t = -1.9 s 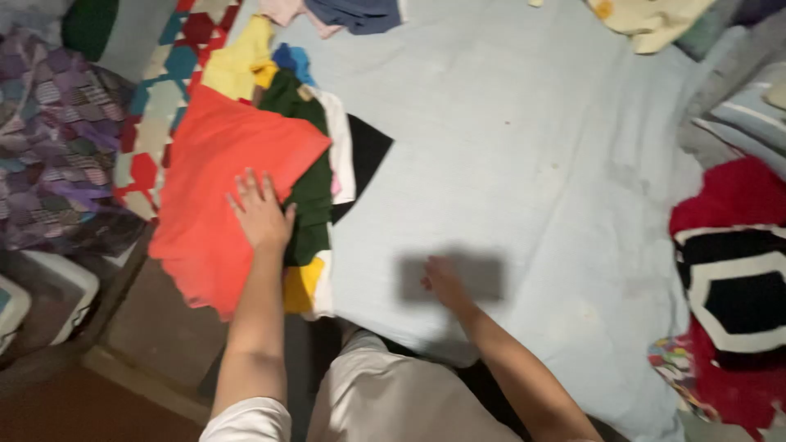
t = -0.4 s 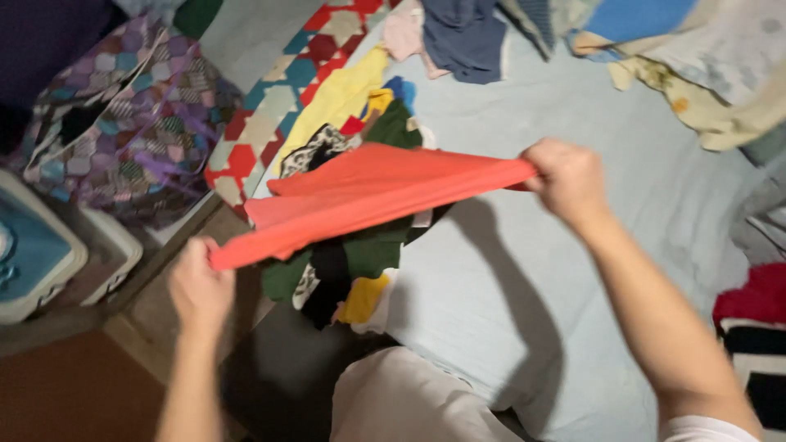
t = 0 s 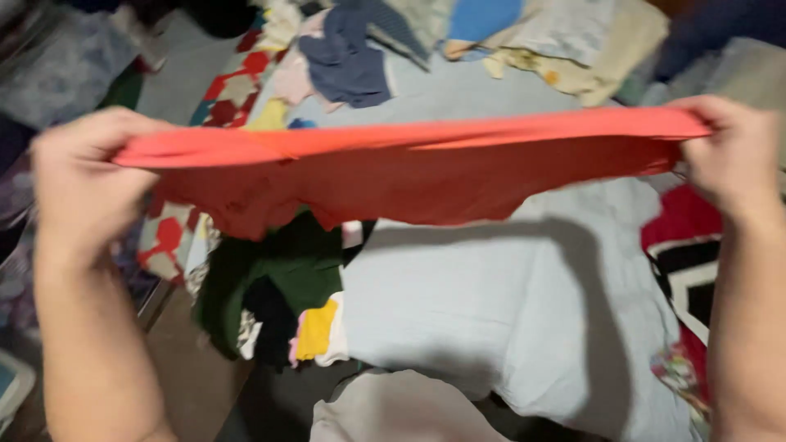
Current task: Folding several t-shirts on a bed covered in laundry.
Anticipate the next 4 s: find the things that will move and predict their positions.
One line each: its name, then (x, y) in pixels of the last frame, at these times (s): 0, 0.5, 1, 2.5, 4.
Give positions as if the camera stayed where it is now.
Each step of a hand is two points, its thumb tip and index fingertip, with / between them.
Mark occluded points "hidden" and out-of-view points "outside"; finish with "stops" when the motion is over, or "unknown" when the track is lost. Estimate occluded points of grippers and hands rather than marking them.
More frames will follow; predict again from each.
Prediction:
coral orange t-shirt: (405, 169) (559, 99) (445, 298) (470, 294) (459, 220)
left hand: (172, 155)/(176, 147) outside (326, 316)/(331, 317) (331, 181)/(334, 179) (369, 233)/(353, 235)
right hand: (688, 132)/(669, 124) outside (543, 349)/(534, 340) (654, 310)/(647, 314) (527, 294)/(549, 303)

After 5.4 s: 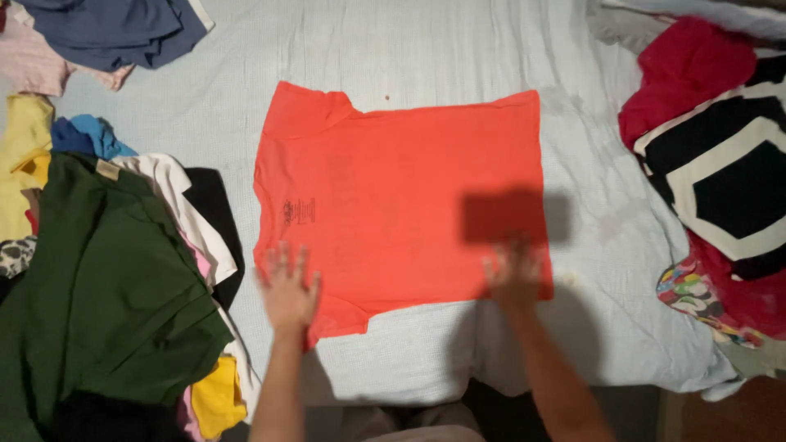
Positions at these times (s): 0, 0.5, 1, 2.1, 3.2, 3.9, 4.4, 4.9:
left hand: (317, 274)/(300, 245) (289, 306)/(285, 317) (319, 298)/(301, 282) (341, 181)/(326, 150) (337, 128)/(321, 100) (282, 96)/(273, 93) (342, 154)/(337, 123) (282, 233)/(272, 198)
right hand: (486, 261)/(502, 244) (343, 342)/(338, 322) (350, 315)/(347, 295) (438, 185)/(445, 155) (496, 123)/(513, 100) (321, 139)/(319, 110) (343, 175)/(348, 139) (508, 242)/(519, 214)

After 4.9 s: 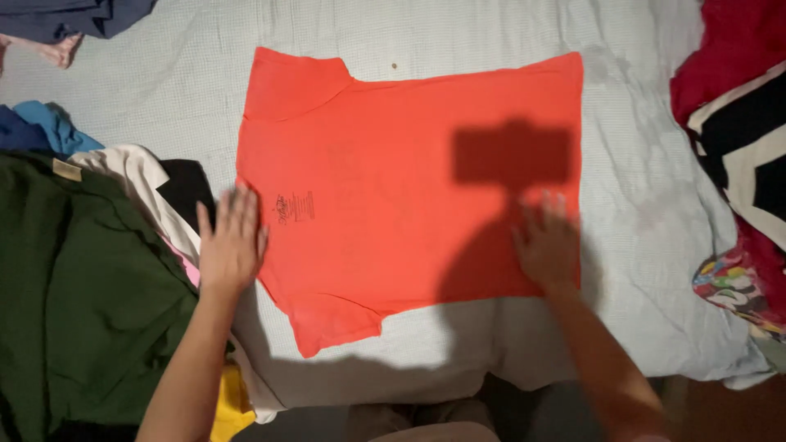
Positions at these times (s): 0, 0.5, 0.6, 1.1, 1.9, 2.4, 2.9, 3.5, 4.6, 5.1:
coral orange t-shirt: (408, 192) (408, 192) (399, 197) (405, 176) (402, 169) (405, 171) stops
left hand: (264, 228)/(249, 191) (322, 355)/(326, 332) (320, 351)/(324, 333) (283, 236)/(289, 245) (261, 245)/(250, 249) (267, 213)/(251, 220) (284, 205)/(268, 207) (293, 207)/(280, 205) (325, 248)/(305, 218) (400, 204)/(397, 170)
right hand: (513, 230)/(526, 200) (553, 299)/(556, 282) (554, 297)/(555, 282) (570, 215)/(564, 213) (569, 206)/(572, 206) (567, 189)/(583, 178) (555, 179)/(565, 174) (540, 185)/(566, 182) (543, 198)/(559, 178) (577, 170)/(599, 150)

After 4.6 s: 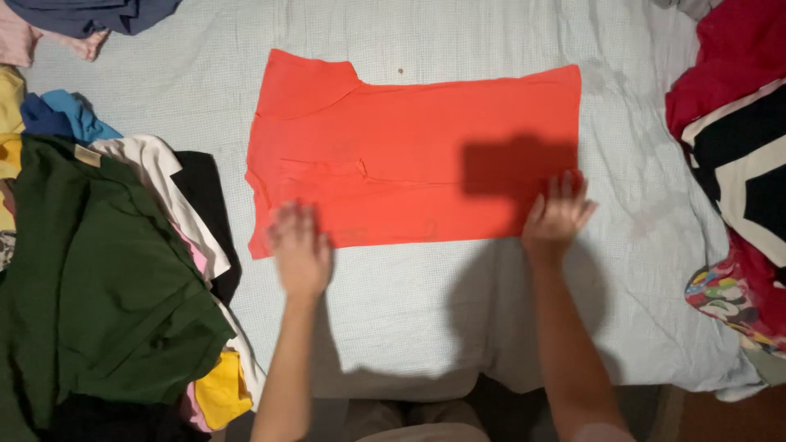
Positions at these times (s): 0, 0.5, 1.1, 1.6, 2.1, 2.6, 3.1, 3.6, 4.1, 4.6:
coral orange t-shirt: (413, 161) (413, 161) (415, 158) (410, 163) (410, 166) (412, 166) (418, 166) (418, 166) (418, 166) (433, 156)
left hand: (324, 235)/(306, 205) (400, 196)/(399, 163) (298, 167)/(282, 163) (283, 170)/(282, 166) (291, 252)/(288, 245) (299, 227)/(284, 214) (301, 230)/(273, 207) (337, 226)/(312, 199) (301, 132)/(273, 116) (290, 72)/(280, 69)
right hand: (544, 196)/(561, 177) (580, 171)/(604, 151) (348, 186)/(364, 165) (354, 182)/(362, 177) (361, 199)/(365, 203) (363, 209)/(364, 202) (358, 212)/(372, 187) (492, 216)/(515, 187) (590, 137)/(595, 131) (575, 76)/(594, 49)

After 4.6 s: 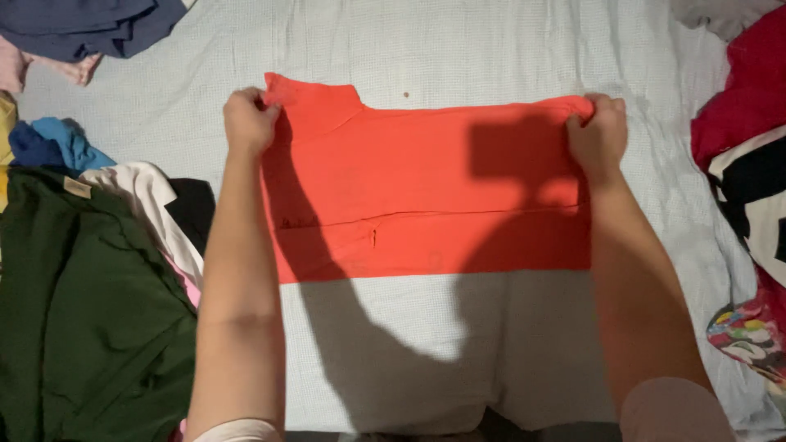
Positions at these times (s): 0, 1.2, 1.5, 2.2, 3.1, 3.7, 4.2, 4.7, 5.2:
coral orange t-shirt: (426, 190) (419, 246) stops
left hand: (275, 107)/(265, 103) (272, 306)/(268, 297) (282, 249)/(279, 245) (317, 225)/(295, 195) (242, 208)/(234, 211) (246, 212)/(236, 209) (293, 275)/(266, 274) (279, 283)/(267, 288) (272, 262)/(266, 264)
right hand: (575, 114)/(595, 86) (583, 263)/(579, 250) (538, 237)/(540, 223) (503, 222)/(519, 195) (396, 254)/(400, 245) (339, 260)/(349, 253) (339, 260)/(345, 249) (341, 259)/(349, 251) (344, 253)/(355, 246)

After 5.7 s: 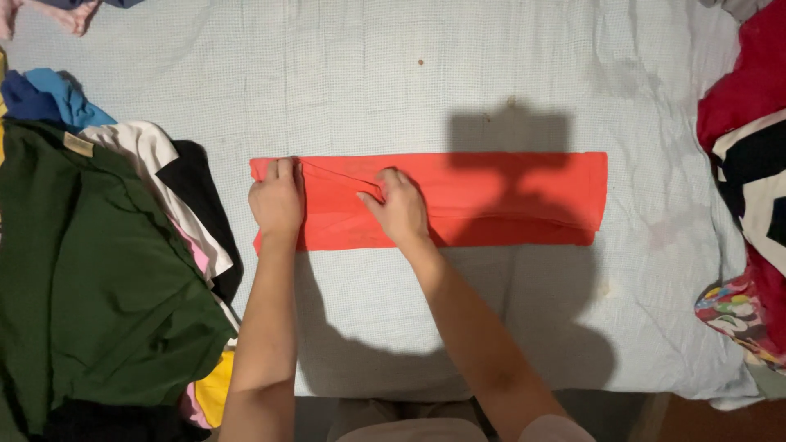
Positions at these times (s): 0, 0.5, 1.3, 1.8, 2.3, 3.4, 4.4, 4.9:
coral orange t-shirt: (430, 200) (428, 197) (436, 195) (364, 201) (343, 201) (350, 203) stops
left hand: (297, 164)/(288, 166) (350, 192)/(328, 156) (299, 178)/(267, 144) (227, 192)/(273, 177) (274, 192)/(270, 192) (276, 192)/(262, 196) (399, 179)/(398, 151) (295, 202)/(269, 162)
right hand: (361, 194)/(380, 180) (502, 182)/(519, 159) (584, 187)/(590, 185) (328, 220)/(350, 177) (400, 203)/(417, 189) (430, 160)/(435, 153) (415, 195)/(419, 179) (409, 193)/(424, 159)

